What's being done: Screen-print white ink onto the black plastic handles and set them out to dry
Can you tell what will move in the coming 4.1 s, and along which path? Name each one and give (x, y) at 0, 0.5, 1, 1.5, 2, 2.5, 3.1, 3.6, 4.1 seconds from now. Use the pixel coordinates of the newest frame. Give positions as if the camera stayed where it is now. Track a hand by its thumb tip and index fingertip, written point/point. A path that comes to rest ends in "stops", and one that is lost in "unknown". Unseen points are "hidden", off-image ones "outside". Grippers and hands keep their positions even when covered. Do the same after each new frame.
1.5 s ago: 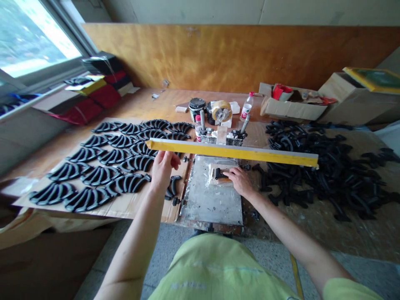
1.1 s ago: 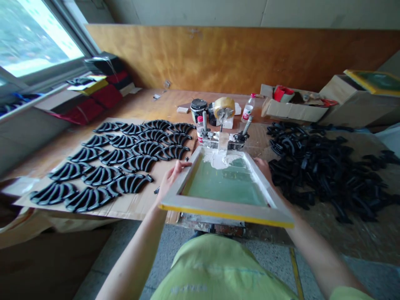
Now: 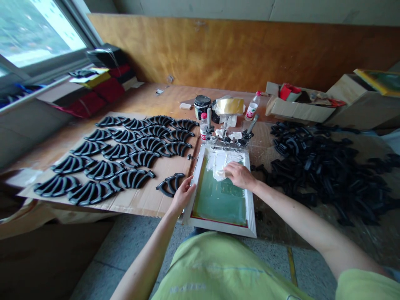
screen-printing frame with yellow edge: (223, 188) (238, 154) (244, 155) (244, 155) (244, 155) (228, 183) (222, 188) (222, 189) (243, 157)
small wooden squeegee: (223, 172) (229, 136) (229, 136) (229, 136) (229, 136) (229, 136) (224, 176) (221, 158) (225, 139)
black plastic handle: hidden (228, 175) (231, 173) (160, 190) hidden hidden (155, 194) stops
black plastic handle: hidden hidden hidden (264, 170) (234, 173) hidden hidden hidden (226, 174)
left hand: (196, 184)/(194, 177) (184, 144)/(193, 143) (221, 188)/(224, 190) (166, 190)/(172, 198) (170, 176)/(170, 185) (184, 160)/(195, 162) (196, 183)/(196, 178) (196, 182)/(194, 175) (187, 144)/(195, 143)

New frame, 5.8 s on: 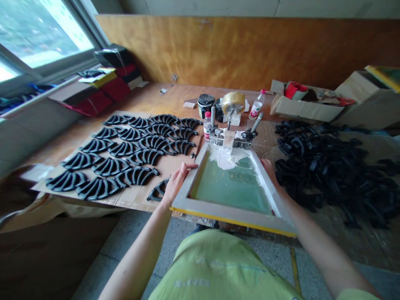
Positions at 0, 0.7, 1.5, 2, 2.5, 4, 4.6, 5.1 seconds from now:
screen-printing frame with yellow edge: (230, 185) (225, 185) (234, 170) (229, 148) stops
small wooden squeegee: (229, 140) (225, 175) (233, 133) stops
nested bunch of black handles: (160, 190) (160, 190) (160, 190) (160, 190) (160, 185) (172, 161) stops
black plastic handle: hidden hidden hidden (229, 171) (229, 172) (229, 172) (213, 176) (174, 190)
left hand: (186, 164)/(197, 167) (197, 185)/(197, 180) (184, 151)/(195, 153) (188, 181)/(192, 180) (166, 197)/(165, 193) (167, 169)/(165, 164) (223, 179)/(227, 186) (180, 191)/(178, 200)
right hand: (252, 163)/(249, 162) (229, 175)/(228, 178) (262, 136)/(262, 131) (226, 173)/(225, 167) (174, 186)/(180, 184) (182, 169)/(180, 161) (222, 184)/(220, 180) (312, 196)/(323, 201)

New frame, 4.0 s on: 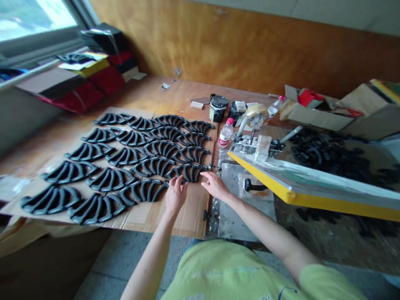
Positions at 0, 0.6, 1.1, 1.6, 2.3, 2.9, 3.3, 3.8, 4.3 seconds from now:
screen-printing frame with yellow edge: (306, 178) (306, 178) (306, 178) (306, 178) (304, 176) (254, 204) (252, 202) (255, 205) (276, 163)
small wooden squeegee: (263, 147) (263, 147) (263, 147) (263, 147) (263, 147) (260, 164) (269, 194) (273, 167) (285, 152)
black plastic handle: (255, 186) (246, 194) (197, 208) (194, 207) stops
black plastic handle: hidden hidden (322, 211) (319, 193) (261, 189) hidden hidden hidden (267, 191)
left hand: (186, 184)/(182, 177) (265, 203)/(264, 207) (205, 210)/(203, 220) unknown
right hand: (204, 183)/(201, 174) (259, 206)/(255, 200) (335, 209)/(343, 214) (314, 191)/(318, 190) (266, 196)/(256, 188) (262, 168)/(259, 163) (267, 193)/(264, 195) (265, 169)/(263, 157) (265, 191)/(263, 186)

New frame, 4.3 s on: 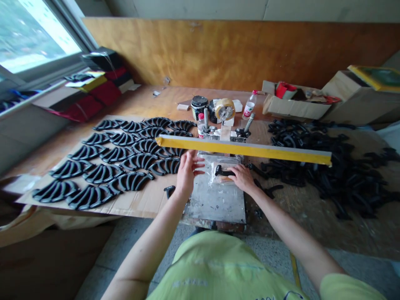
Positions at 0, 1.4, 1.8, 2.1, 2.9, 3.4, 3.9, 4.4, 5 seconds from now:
screen-printing frame with yellow edge: (239, 149) (225, 185) (220, 187) (221, 187) (228, 175) (239, 151) (239, 151) (239, 151) (225, 184)
small wooden squeegee: (226, 133) (226, 133) (221, 158) (221, 176) (222, 139) stops
black plastic handle: (224, 172) (164, 199) stops
black plastic handle: hidden hidden hidden hidden hidden (209, 185) (155, 205) stops
black plastic handle: hidden hidden hidden hidden hidden (258, 171) (255, 167) (250, 164) hidden
left hand: (195, 155)/(199, 156) (184, 170)/(192, 168) (195, 187)/(193, 179) (195, 187)/(193, 180) (179, 157)/(190, 157) (210, 184)/(216, 190) (158, 202)/(161, 215) (166, 174)/(169, 180) (184, 165)/(192, 166)

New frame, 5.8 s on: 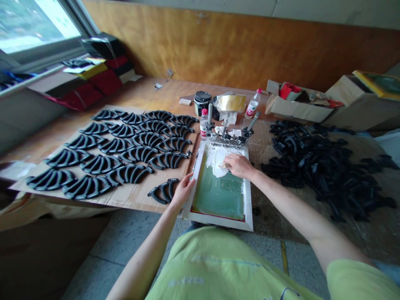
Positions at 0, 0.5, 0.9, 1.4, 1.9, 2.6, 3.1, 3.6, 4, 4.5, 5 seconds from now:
screen-printing frame with yellow edge: (221, 183) (224, 183) (244, 151) (248, 147) (248, 147) (248, 147) (228, 181) (221, 183) (221, 182) (221, 184) (248, 154)
small wooden squeegee: (223, 165) (229, 141) (234, 132) (234, 132) (234, 132) (234, 132) (234, 132) (228, 148) (225, 170) (221, 158) (227, 132)
black plastic handle: hidden hidden (226, 169) (151, 195) (147, 201) (149, 199) stops
black plastic handle: hidden hidden hidden (274, 176) (245, 171) (224, 170) hidden hidden hidden hidden (226, 170)
left hand: (195, 180)/(194, 175) (192, 171)/(193, 167) (191, 141)/(196, 141) (155, 196)/(165, 201) (151, 203)/(152, 208) (177, 149)/(178, 155) (189, 162)/(196, 164) (196, 178)/(194, 172) (196, 178)/(194, 173) (196, 177)/(194, 171) (186, 137)/(195, 138)
right hand: (227, 168)/(225, 171) (231, 144)/(230, 132) (232, 173)/(232, 168) (267, 179)/(274, 180) (246, 173)/(248, 168) (226, 172)/(222, 169) (251, 163)/(246, 163) (226, 150)/(223, 148) (228, 170)/(225, 173) (222, 163)/(218, 158) (248, 154)/(247, 152)

